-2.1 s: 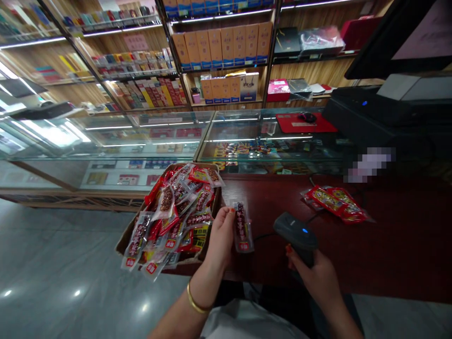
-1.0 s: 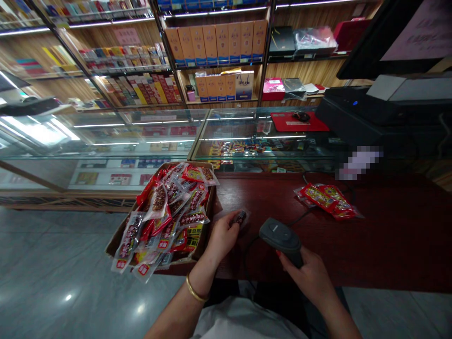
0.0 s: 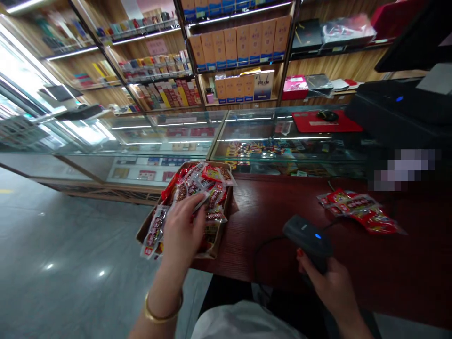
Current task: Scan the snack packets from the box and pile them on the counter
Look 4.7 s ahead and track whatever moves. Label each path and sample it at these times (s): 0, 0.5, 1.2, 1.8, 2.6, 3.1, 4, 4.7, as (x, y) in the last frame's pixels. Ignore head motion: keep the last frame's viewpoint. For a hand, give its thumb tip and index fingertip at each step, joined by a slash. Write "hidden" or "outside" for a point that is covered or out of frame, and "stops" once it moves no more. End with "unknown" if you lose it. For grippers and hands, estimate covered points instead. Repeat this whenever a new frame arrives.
black handheld barcode scanner: (309, 240) (304, 238) (312, 245) (309, 251) (347, 256) (347, 258) (314, 247) (313, 249)
clear packet of dark snack: hidden hidden (262, 220) (256, 223) (339, 215) (362, 238) stops
red and yellow snack packet: hidden hidden hidden hidden hidden hidden (232, 210) (256, 219)
left hand: (206, 210)/(208, 199) (188, 201)/(186, 193) (257, 227)/(255, 220) (257, 231)/(256, 221) (334, 219)/(334, 213) (306, 220)/(316, 214) (217, 217)/(222, 215) (257, 229)/(248, 212)
right hand: (299, 254)/(301, 262) (295, 252)/(296, 258) (305, 260)/(305, 266) (303, 265)/(302, 269) (335, 266)/(323, 259) (329, 268)/(324, 268) (302, 259)/(300, 264) (304, 265)/(302, 270)

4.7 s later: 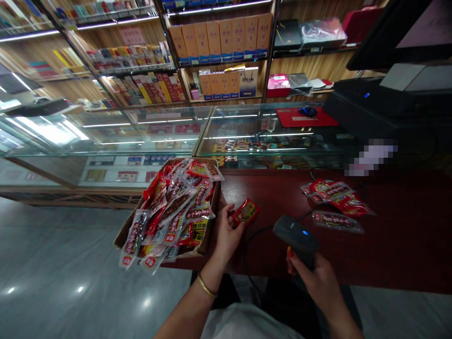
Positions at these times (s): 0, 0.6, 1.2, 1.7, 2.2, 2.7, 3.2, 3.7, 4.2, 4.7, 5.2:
black handheld barcode scanner: (297, 236) (279, 244) (280, 243) (278, 239) (284, 236) (284, 236) (285, 236) (285, 236) (284, 237) stops
red and yellow snack packet: (244, 213) (246, 216) (250, 215) (245, 207) (238, 200) stops
left hand: (245, 222)/(236, 206) (238, 209)/(237, 205) (241, 213)/(234, 201) (244, 217)/(237, 210) (240, 206)/(240, 201) (239, 205)/(239, 201) (239, 205)/(239, 202) (240, 205)/(239, 203) (239, 205)/(239, 203) (239, 205)/(239, 202) (235, 204)/(238, 202)
right hand: (289, 252)/(288, 257) (275, 259)/(273, 254) (280, 259)/(275, 250) (276, 253)/(275, 254) (279, 251)/(279, 254) (279, 251)/(280, 256) (281, 251)/(283, 258) (281, 250)/(282, 254) (280, 251)/(280, 251) (280, 251)/(279, 251) (278, 250)/(277, 247)

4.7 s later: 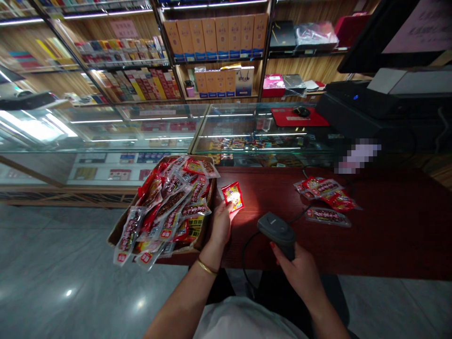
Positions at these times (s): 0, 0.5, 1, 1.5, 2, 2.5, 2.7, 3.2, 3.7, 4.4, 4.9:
black handheld barcode scanner: (277, 231) (275, 231) (274, 231) (322, 242) (318, 239) (277, 227) (284, 230) (294, 231) (273, 238) (274, 240) (298, 236)
red and yellow snack packet: (232, 198) (233, 198) (233, 198) (299, 202) (333, 212) stops
clear packet of dark snack: hidden (195, 209) (195, 209) (195, 209) (195, 209) (194, 211) (188, 203) (239, 210) (238, 207) (246, 208) (265, 200)
left hand: (234, 202)/(234, 199) (231, 201)/(233, 199) (231, 201)/(234, 198) (307, 203)/(303, 202) (272, 214)/(275, 206) (190, 220)/(193, 207) (190, 211)/(196, 205) (237, 202)/(249, 201) (236, 202)/(242, 201) (241, 203)/(248, 204) (260, 201)/(262, 196)
right hand: (274, 245)/(273, 245) (271, 244)/(271, 242) (270, 243)/(270, 241) (310, 253)/(309, 260) (300, 252)/(301, 262) (267, 242)/(270, 249) (273, 243)/(276, 250) (283, 245)/(285, 251) (271, 251)/(268, 248) (276, 253)/(270, 243) (291, 247)/(290, 252)

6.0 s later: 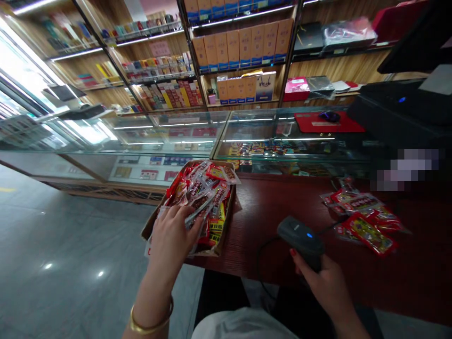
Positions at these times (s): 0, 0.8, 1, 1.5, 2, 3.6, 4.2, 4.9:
black handheld barcode scanner: (302, 239) (319, 243) (321, 245) (311, 245) (301, 237) (357, 256) (301, 237) (320, 245)
clear packet of dark snack: hidden (258, 219) (262, 224) (253, 208) (267, 217) (348, 197) stops
left hand: (202, 216)/(197, 209) (257, 220)/(253, 214) (258, 210)/(268, 216) (260, 216)/(261, 208) (269, 225)/(277, 221) unknown
right hand: (291, 252)/(295, 259) (305, 256)/(308, 264) (307, 257)/(310, 266) (303, 259)/(307, 269) (301, 250)/(297, 244) (347, 267)/(350, 277) (295, 253)/(301, 263) (311, 259)/(317, 270)

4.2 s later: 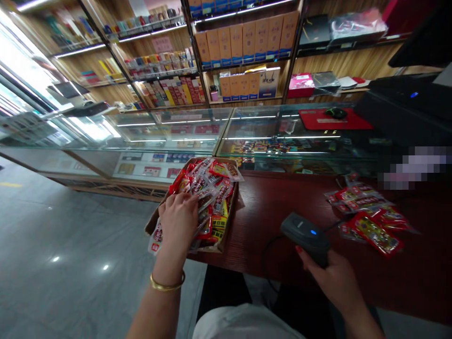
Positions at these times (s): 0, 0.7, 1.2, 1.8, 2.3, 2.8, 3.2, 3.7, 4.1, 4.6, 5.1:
black handheld barcode scanner: (306, 235) (325, 243) (316, 240) (307, 242) (322, 241) (370, 254) (332, 241) (309, 234) (318, 238) (319, 241) (299, 250)
clear packet of dark snack: hidden (260, 213) (263, 221) (263, 226) (274, 219) (319, 207) (360, 195) stops
clear packet of dark snack: hidden hidden hidden hidden hidden hidden hidden hidden (215, 197) (265, 220) (263, 218)
left hand: (196, 203)/(198, 198) (252, 200)/(268, 216) (267, 221)/(269, 219) (264, 230)/(273, 218) (278, 219)/(276, 212) unknown
right hand: (299, 250)/(305, 261) (316, 257)/(321, 268) (310, 255)/(308, 256) (310, 256)/(302, 246) (321, 254)/(315, 249) (357, 265)/(355, 266) (323, 255)/(329, 265) (302, 249)/(308, 260) (309, 253)/(313, 261) (312, 254)/(314, 262) (299, 264)/(292, 253)

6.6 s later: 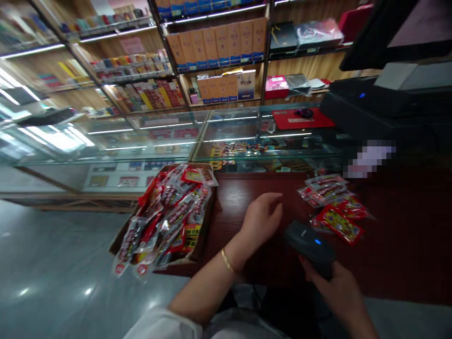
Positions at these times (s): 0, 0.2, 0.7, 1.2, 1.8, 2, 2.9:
black handheld barcode scanner: (311, 245) (284, 237) (277, 241) (287, 240) (281, 241) (282, 240) (331, 249)
clear packet of dark snack: hidden hidden (176, 209) (234, 223) (234, 224) (234, 223) (319, 184)
left hand: (277, 203)/(281, 193) (200, 218)/(203, 209) (182, 219)/(177, 203) (239, 228)/(237, 217) (235, 231)/(237, 217) (237, 228)/(236, 217) (306, 192)/(305, 178)
right hand: (301, 260)/(304, 266) (279, 254)/(284, 263) (271, 258)/(278, 270) (280, 255)/(287, 267) (277, 254)/(282, 265) (278, 254)/(281, 260) (318, 263)/(322, 273)

